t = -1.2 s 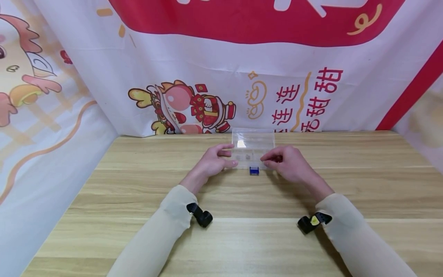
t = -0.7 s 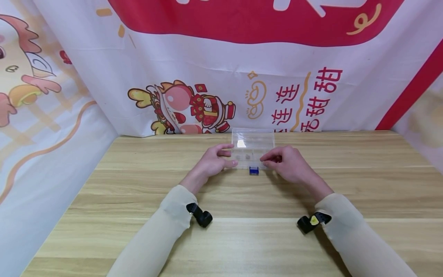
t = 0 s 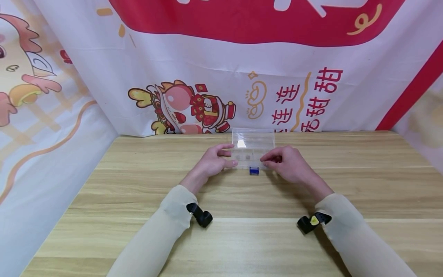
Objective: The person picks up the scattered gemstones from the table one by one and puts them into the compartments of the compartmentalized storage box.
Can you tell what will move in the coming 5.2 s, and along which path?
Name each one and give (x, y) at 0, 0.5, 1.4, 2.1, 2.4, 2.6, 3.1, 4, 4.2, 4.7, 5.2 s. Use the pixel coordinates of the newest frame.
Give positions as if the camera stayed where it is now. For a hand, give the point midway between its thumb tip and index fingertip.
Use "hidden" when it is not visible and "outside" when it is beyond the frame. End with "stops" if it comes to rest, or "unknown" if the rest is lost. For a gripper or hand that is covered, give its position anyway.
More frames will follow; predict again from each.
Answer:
small amber gemstone: hidden hidden hidden hidden hidden (298, 174) (298, 174) (297, 169) (292, 162) (284, 156) (276, 156)
right hand: (259, 162) (260, 162) (270, 159) (285, 167) (290, 170) (293, 173) (295, 175) (290, 169) (288, 164) (281, 157) (272, 157)

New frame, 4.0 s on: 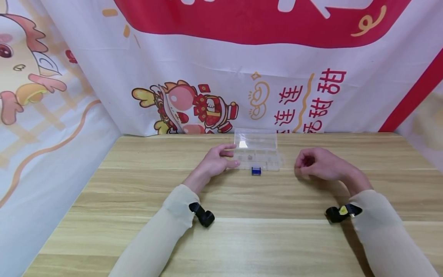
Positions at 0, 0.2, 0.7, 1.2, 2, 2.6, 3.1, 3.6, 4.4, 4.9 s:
small amber gemstone: (300, 170) (294, 163) (287, 157) (278, 156) (269, 155) (254, 155) (245, 155) (242, 156) hidden hidden
right hand: (292, 170) (290, 165) (284, 158) (275, 157) (267, 154) (251, 156) (241, 155) stops

